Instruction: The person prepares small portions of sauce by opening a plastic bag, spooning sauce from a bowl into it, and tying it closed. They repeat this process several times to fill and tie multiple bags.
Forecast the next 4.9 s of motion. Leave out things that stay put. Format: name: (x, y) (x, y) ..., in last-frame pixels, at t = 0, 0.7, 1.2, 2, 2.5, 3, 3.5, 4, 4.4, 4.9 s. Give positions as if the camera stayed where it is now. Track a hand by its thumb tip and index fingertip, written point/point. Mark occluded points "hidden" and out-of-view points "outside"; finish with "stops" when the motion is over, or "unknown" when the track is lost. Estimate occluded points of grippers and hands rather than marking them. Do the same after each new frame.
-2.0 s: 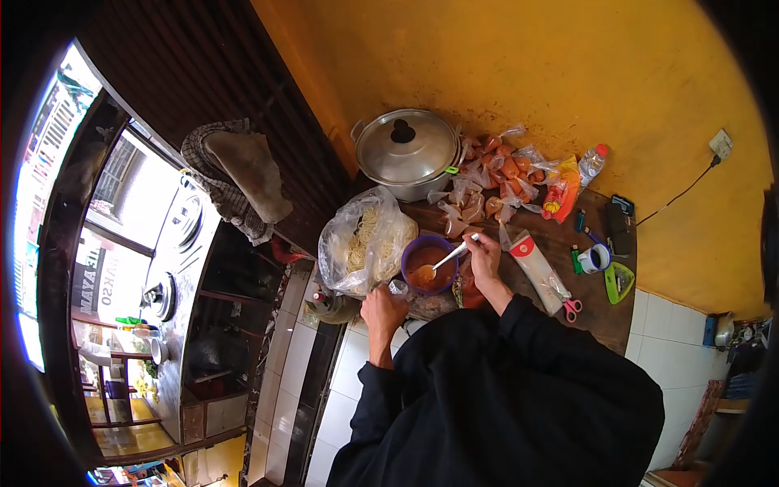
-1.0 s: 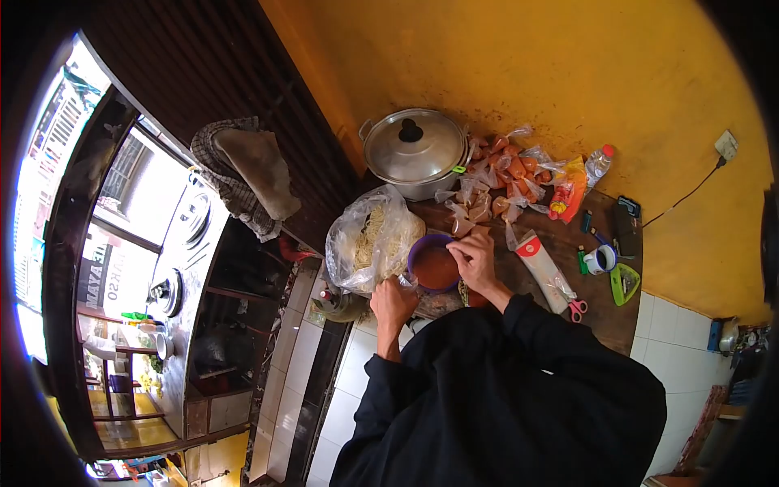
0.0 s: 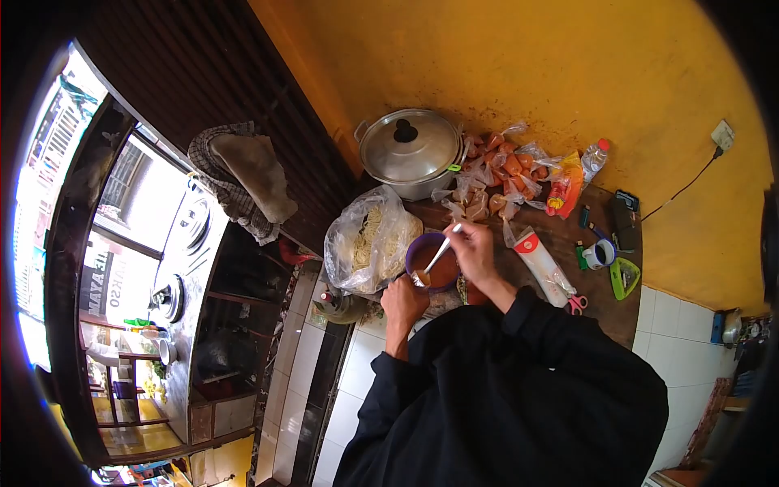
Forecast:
small clear plastic sauce bag: (416, 284) (406, 291) (411, 288) (402, 282) (408, 281) (409, 273) (414, 282) (382, 296) (384, 298) (403, 312)
left hand: (418, 287)/(410, 286) (405, 297)/(398, 293) (413, 293)/(405, 291) (414, 269)/(412, 271) (422, 286)/(401, 270) (408, 287)/(395, 279) (404, 288)/(416, 284) (361, 292)/(376, 279) (368, 297)/(376, 287) (399, 318)/(402, 316)
right hand: (449, 230)/(447, 231) (465, 240)/(463, 240) (463, 224)/(460, 224) (437, 256)/(435, 247) (416, 258)/(416, 267) (412, 242)/(414, 244) (409, 233)/(408, 245) (403, 259)/(393, 257) (392, 293)/(390, 294) (416, 304)/(424, 300)

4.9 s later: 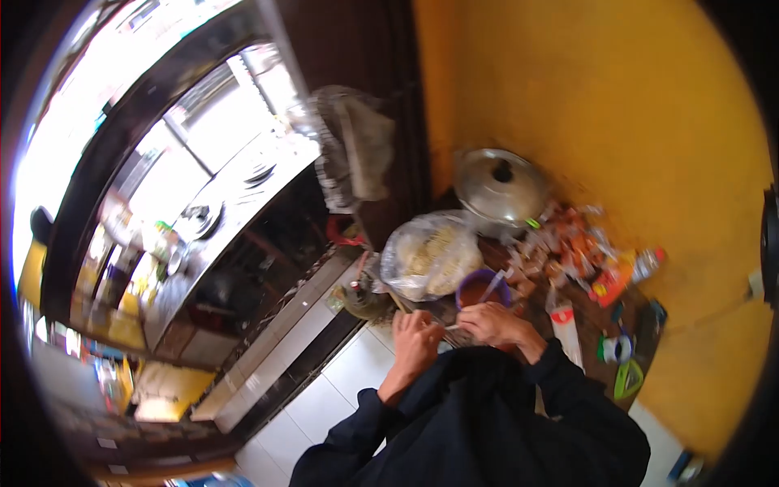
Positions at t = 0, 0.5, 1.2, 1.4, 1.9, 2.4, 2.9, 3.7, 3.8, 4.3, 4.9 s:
small clear plastic sauce bag: (446, 329) (423, 286) (403, 326) (393, 341) (349, 383) (386, 358) (413, 319) (551, 293) (558, 277) (566, 280) hidden
left hand: (440, 332)/(442, 332) (405, 299)/(411, 296) (401, 342)/(393, 338) (395, 360)/(387, 355) (342, 390)/(343, 390) (386, 377)/(385, 375) (405, 355)/(404, 353) (431, 340)/(433, 325) (431, 345)/(434, 332) (459, 344)/(463, 338) (382, 348)/(386, 349)
right hand: (461, 327)/(467, 326) (418, 310)/(427, 310) (395, 336)/(392, 329) (391, 357)/(385, 348) (341, 391)/(346, 389) (372, 355)/(391, 359) (409, 301)/(406, 302) (568, 264)/(565, 283) (573, 263)/(564, 275) (532, 341)/(532, 343) (518, 383)/(520, 384)

